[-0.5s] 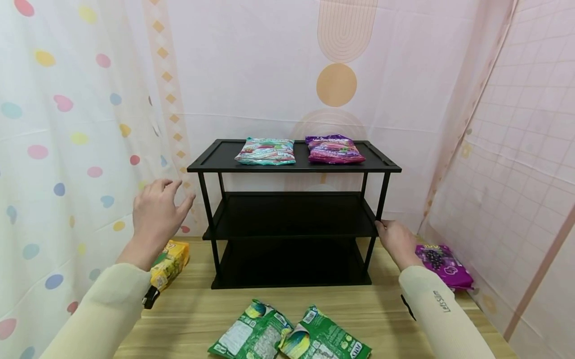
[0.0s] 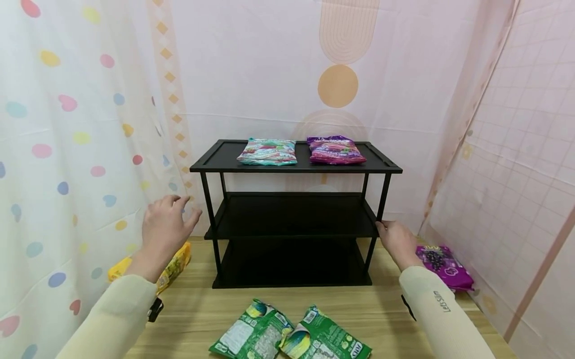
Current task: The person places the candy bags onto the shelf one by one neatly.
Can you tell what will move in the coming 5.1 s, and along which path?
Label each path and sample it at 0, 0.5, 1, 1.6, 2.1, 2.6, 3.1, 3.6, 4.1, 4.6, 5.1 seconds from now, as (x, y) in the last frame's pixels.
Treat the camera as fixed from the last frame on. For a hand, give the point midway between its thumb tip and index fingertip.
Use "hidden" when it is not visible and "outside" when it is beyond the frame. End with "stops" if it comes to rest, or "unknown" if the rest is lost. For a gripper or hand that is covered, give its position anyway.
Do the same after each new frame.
green Fox's candy bag: (252, 331) (252, 331) (252, 331) (252, 331) (252, 331) (252, 331) (252, 331) (252, 331) (251, 331) (246, 325) (237, 314)
left hand: (183, 205) (181, 224) (183, 246) (201, 269) (211, 281) (218, 288) (227, 303) (232, 315) (233, 319) (229, 304) (221, 287)

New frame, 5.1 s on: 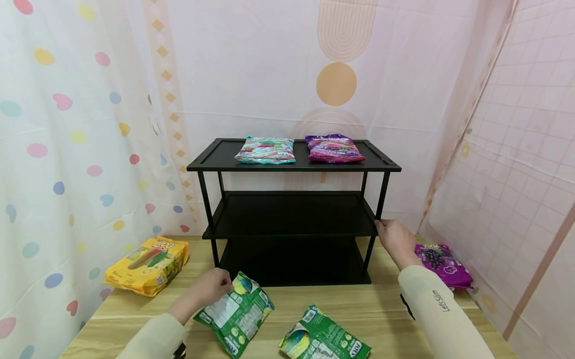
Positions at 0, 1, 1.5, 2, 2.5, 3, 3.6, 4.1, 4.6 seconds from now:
green Fox's candy bag: (235, 314) (228, 291) (239, 291) (243, 298) (252, 303) (239, 318) (239, 319) (241, 320) (245, 324)
left hand: (219, 287) (218, 269) (232, 272) (241, 286) (234, 313) (231, 289) (239, 294) (240, 305) (238, 314)

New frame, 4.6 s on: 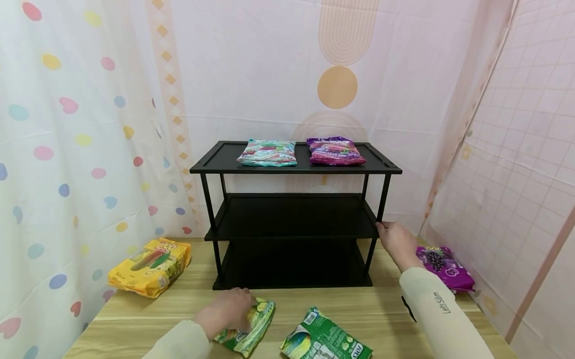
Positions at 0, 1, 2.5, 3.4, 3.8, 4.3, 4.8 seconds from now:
left hand: (240, 316) (235, 316) (240, 325) (226, 299) (219, 304) stops

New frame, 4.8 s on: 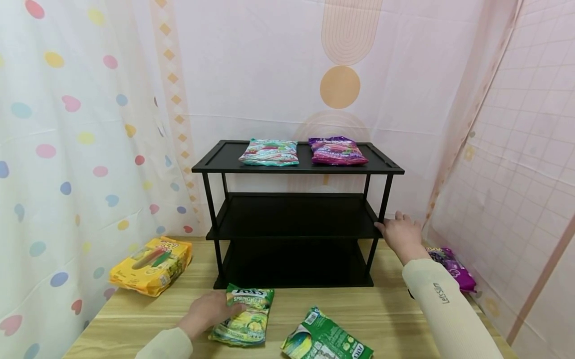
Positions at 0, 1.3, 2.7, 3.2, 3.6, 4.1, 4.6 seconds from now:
green Fox's candy bag: (244, 316) (250, 310) (265, 287) (271, 270) (272, 260) (275, 249) (276, 237)
left hand: (224, 301) (232, 292) (245, 274) (248, 262) (248, 254) (248, 244) (249, 233)

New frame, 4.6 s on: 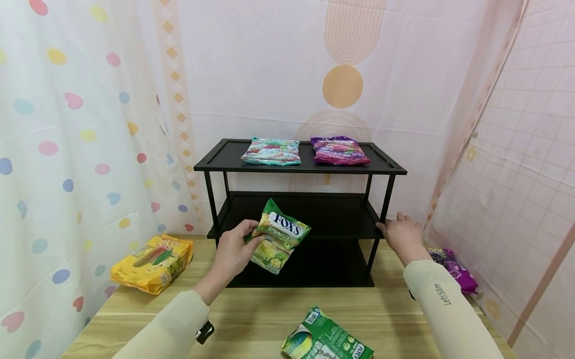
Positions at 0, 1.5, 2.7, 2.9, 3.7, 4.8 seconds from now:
green Fox's candy bag: (278, 236) (268, 225) stops
left hand: (251, 232) (241, 212) (254, 229) (257, 232) (257, 244) (255, 243)

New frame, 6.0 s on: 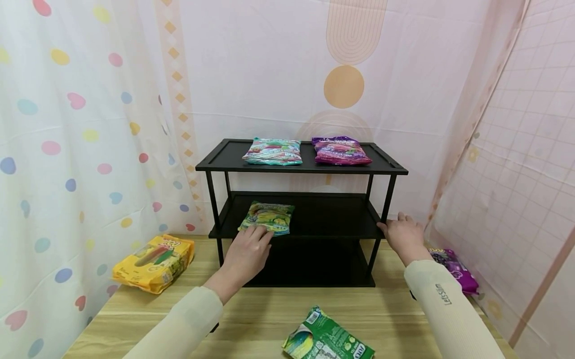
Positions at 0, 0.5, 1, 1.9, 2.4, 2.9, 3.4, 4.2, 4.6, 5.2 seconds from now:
left hand: (260, 237) (262, 236) (263, 235) (263, 233) (263, 233) (263, 233) (263, 233) (259, 228) (247, 226) (234, 229)

